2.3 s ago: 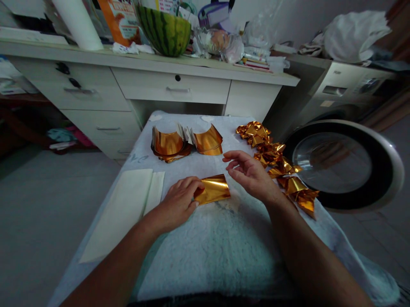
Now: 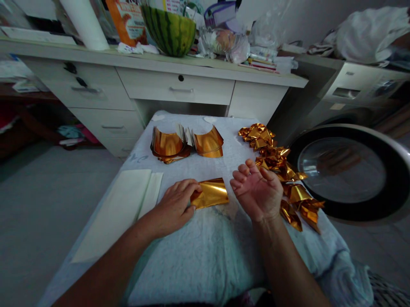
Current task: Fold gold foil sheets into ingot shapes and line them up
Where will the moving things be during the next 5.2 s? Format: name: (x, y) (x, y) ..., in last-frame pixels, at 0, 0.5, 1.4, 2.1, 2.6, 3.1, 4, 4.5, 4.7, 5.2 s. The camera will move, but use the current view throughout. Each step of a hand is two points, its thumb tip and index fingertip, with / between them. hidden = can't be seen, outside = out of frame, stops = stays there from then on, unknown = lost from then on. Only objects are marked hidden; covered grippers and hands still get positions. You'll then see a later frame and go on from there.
gold foil sheet: (209, 194) (209, 195) (206, 196) (201, 183) (201, 184) (203, 175) (207, 191) (203, 185) (204, 181) (206, 193)
left hand: (191, 206)/(202, 195) (190, 207)/(202, 196) (202, 213)/(204, 194) (197, 189)/(201, 188) (190, 182)/(195, 186) (188, 176)/(189, 179) (201, 186)/(200, 180) (195, 184)/(201, 177) (195, 183)/(202, 177) (194, 188)/(202, 186)
right hand: (262, 168)/(252, 164) (242, 149)/(235, 147) (210, 210)/(203, 189) (209, 189)/(206, 189) (213, 182)/(212, 186) (226, 173)/(221, 159) (214, 185)/(215, 174) (211, 190)/(213, 166) (214, 184)/(218, 163) (213, 190)/(212, 180)

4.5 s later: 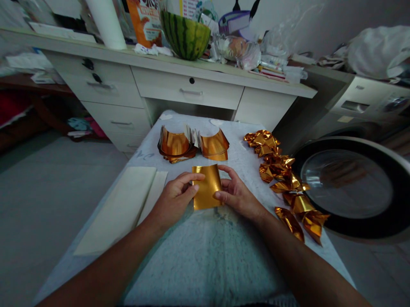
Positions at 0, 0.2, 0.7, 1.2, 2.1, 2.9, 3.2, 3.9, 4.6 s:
left hand: (200, 185)/(206, 179) (200, 184)/(206, 179) (198, 189)/(206, 189) (196, 184)/(200, 173) (201, 204)/(202, 192) (196, 195)/(197, 201) (195, 195)/(194, 201) (193, 194)/(192, 199) (192, 194)/(191, 198)
right hand: (215, 193)/(218, 169) (218, 187)/(223, 166) (217, 193)/(216, 183) (209, 202)/(211, 187) (211, 196)/(209, 199) (217, 194)/(218, 197) stops

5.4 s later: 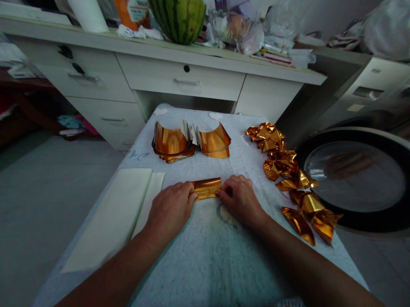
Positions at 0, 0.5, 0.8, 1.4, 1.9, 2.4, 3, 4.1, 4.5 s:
left hand: (193, 193)/(190, 198) (192, 194)/(192, 196) (192, 193)/(196, 195) (190, 206)/(199, 203) (188, 220)/(200, 202) (186, 219)/(199, 207) (186, 217)/(198, 209) (181, 218)/(189, 218) (179, 213)/(188, 219)
right hand: (218, 190)/(223, 196) (219, 191)/(224, 189) (219, 190)/(220, 189) (212, 205)/(206, 201) (211, 209)/(201, 200) (213, 214)/(204, 201) (230, 207)/(221, 201) (212, 209)/(203, 203) (214, 209)/(203, 204)

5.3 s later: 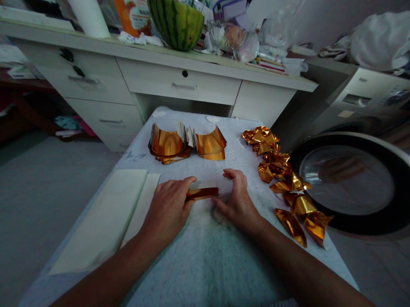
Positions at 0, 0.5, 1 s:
left hand: (189, 198)/(196, 181) (193, 190)/(190, 170) (192, 189)/(191, 170)
right hand: (216, 197)/(220, 174) (218, 190)/(218, 192) (217, 189)/(221, 176)

